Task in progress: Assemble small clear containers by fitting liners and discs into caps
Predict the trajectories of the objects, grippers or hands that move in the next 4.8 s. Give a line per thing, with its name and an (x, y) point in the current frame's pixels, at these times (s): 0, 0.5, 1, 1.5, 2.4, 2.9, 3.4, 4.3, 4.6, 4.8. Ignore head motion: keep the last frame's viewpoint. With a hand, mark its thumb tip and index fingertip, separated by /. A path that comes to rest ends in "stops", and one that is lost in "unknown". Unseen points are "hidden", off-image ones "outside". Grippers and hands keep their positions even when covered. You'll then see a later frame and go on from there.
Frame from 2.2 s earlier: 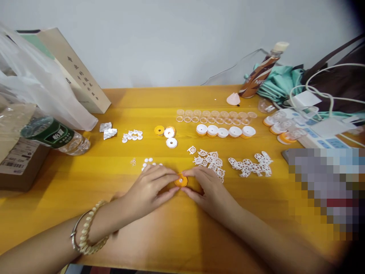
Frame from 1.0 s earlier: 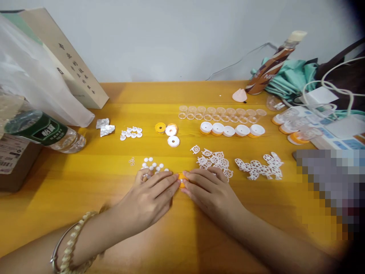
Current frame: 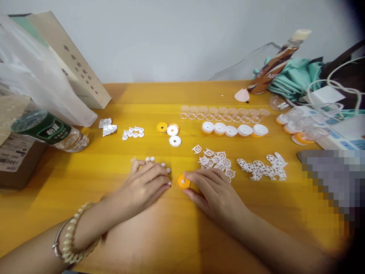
small white disc: (169, 183) (173, 183) (178, 183) stops
small white disc: hidden hidden hidden hidden (182, 209) (186, 187) (184, 187) (183, 190) (182, 189) (180, 189)
left hand: (167, 183)/(170, 182) (170, 186)/(176, 183) (170, 190)/(178, 186) (166, 178)/(173, 172) (178, 203)/(179, 210) (175, 194)/(179, 173) (175, 191)/(179, 178) (175, 191)/(182, 179) (178, 192)/(181, 179) (175, 191)/(181, 176)
right hand: (190, 186)/(187, 180) (187, 190)/(184, 183) (187, 192)/(183, 183) (187, 190)/(185, 184) (189, 211)/(185, 206) (191, 190)/(187, 185) (186, 194)/(185, 188) (188, 193)/(189, 199) (188, 194)/(183, 194) (194, 192)/(185, 189)

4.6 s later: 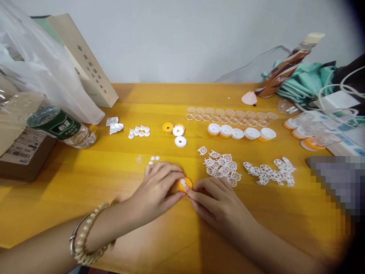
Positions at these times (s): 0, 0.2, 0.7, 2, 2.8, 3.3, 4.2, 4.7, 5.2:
orange cap: (185, 185) (184, 186) (188, 188) (194, 187) (196, 184) (198, 183) (193, 190) (191, 195) (185, 195)
small white disc: (182, 182) (183, 182) (187, 185) (194, 182) (196, 178) (198, 178) hidden hidden hidden
small white disc: (187, 190) (186, 190) (187, 193) (192, 190) (194, 186) (195, 186) hidden hidden hidden
white round liner: (214, 128) (214, 128) (214, 128) (215, 123) (181, 174) (186, 175) (192, 192) (192, 197) (184, 197)
left hand: (183, 192)/(187, 179) (180, 191)/(187, 177) (178, 194)/(192, 181) (213, 127)/(216, 113) (178, 175)/(182, 164) (181, 176)/(188, 162) (189, 195)/(200, 177) (190, 203)/(201, 186) (185, 199)/(193, 189)
right hand: (193, 195)/(188, 194) (200, 193)/(191, 190) (194, 197)/(189, 179) (196, 196)/(192, 177) (196, 192)/(194, 172) (197, 191)/(196, 173) (195, 197)/(193, 175) (196, 198)/(198, 181) (200, 191)/(203, 180)

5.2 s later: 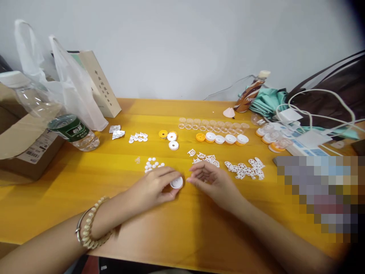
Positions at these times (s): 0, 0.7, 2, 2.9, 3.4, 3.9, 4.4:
white round liner: (176, 182) (182, 187) stops
white oval perforated piece: (251, 161) (258, 161) (197, 164) (187, 179) stops
white lattice frame piece: (192, 152) (192, 152) (193, 152) (178, 172) (183, 179) stops
left hand: (177, 189)/(184, 180) (183, 197)/(189, 178) (191, 156)/(195, 155) (178, 175)/(175, 166) (183, 183)/(186, 176) (181, 183)/(189, 170) (183, 183)/(191, 174)
right hand: (189, 179)/(191, 172) (256, 157)/(260, 159) (200, 167)/(197, 163) (190, 186)/(189, 179) (191, 185)/(191, 179) (191, 182)/(191, 177) (193, 180)/(190, 176)

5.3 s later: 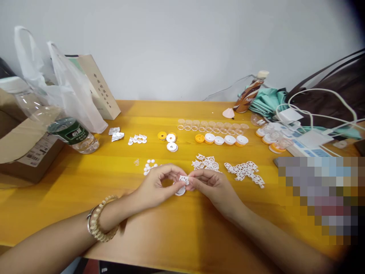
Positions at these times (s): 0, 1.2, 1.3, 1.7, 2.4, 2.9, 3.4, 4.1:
white oval perforated piece: (185, 180) (214, 151) (214, 152) (206, 156) (192, 166) (190, 169) (189, 178) (186, 174)
white lattice frame piece: hidden hidden hidden hidden (171, 164) (175, 163) (183, 176) (185, 174)
left hand: (186, 182)/(186, 178) (196, 160)/(200, 160) (198, 157)/(203, 158) (200, 158)/(199, 159) (172, 168)/(176, 156) (174, 166)/(176, 159) (182, 180)/(191, 173) (185, 180)/(191, 168)
right hand: (189, 180)/(187, 180) (216, 156)/(218, 149) (215, 156)/(217, 150) (208, 160)/(207, 152) (195, 173)/(193, 162) (193, 176)/(194, 163) (191, 183)/(190, 166) (191, 179)/(192, 168)

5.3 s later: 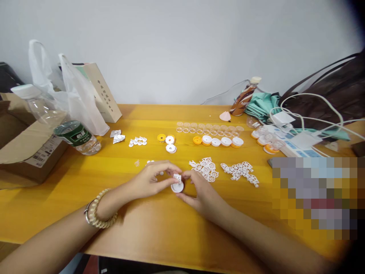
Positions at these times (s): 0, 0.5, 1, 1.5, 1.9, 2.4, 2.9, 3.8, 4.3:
orange cap: (178, 188) (180, 187) (179, 187) (179, 188) (182, 187) (181, 188) (179, 192) (182, 193) (180, 201)
white round liner: (177, 186) (179, 185) (179, 185) (179, 185) (182, 184) (181, 184) (179, 187) (182, 189) (180, 196)
small clear container: (180, 127) (180, 127) (180, 127) (180, 127) (180, 126) (172, 159) (152, 157) (179, 180) (177, 191)
left hand: (176, 180)/(182, 174) (177, 182)/(181, 183) (177, 186)/(180, 187) (178, 162)/(179, 155) (181, 128)/(182, 122) (173, 162)/(173, 148) (151, 157)/(149, 143) (179, 187)/(178, 172) (178, 192)/(181, 178)
right hand: (179, 192)/(180, 182) (180, 190)/(180, 179) (180, 190)/(179, 178) (180, 190)/(178, 180) (180, 194)/(180, 182) (178, 191)/(177, 179) (175, 195)/(175, 178) (176, 196)/(176, 182) (178, 202)/(175, 189)

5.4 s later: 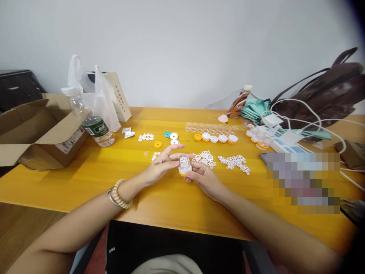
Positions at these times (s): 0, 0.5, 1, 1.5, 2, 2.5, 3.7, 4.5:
white oval perforated piece: (185, 163) (184, 163) (184, 163) (185, 163) (184, 163) (185, 165) (184, 163) (193, 163)
white lattice frame piece: (184, 163) (183, 163) (184, 163) (184, 163) (184, 163) (184, 165) (184, 163) (192, 163)
small clear container: (185, 164) (184, 164) (184, 164) (185, 164) (185, 163) (185, 166) (185, 164) (192, 163)
left hand: (182, 163)/(186, 148) (184, 170)/(182, 152) (180, 162)/(185, 145) (183, 166)/(187, 151) (185, 171)/(185, 149) (187, 168)/(191, 165) (186, 171)/(190, 167) (189, 177)/(194, 157)
right hand: (184, 172)/(181, 170) (184, 175)/(181, 171) (185, 174)/(181, 171) (184, 174)/(181, 170) (185, 174)/(181, 171) (184, 176)/(184, 177) (184, 175)/(183, 176) (188, 167)/(186, 163)

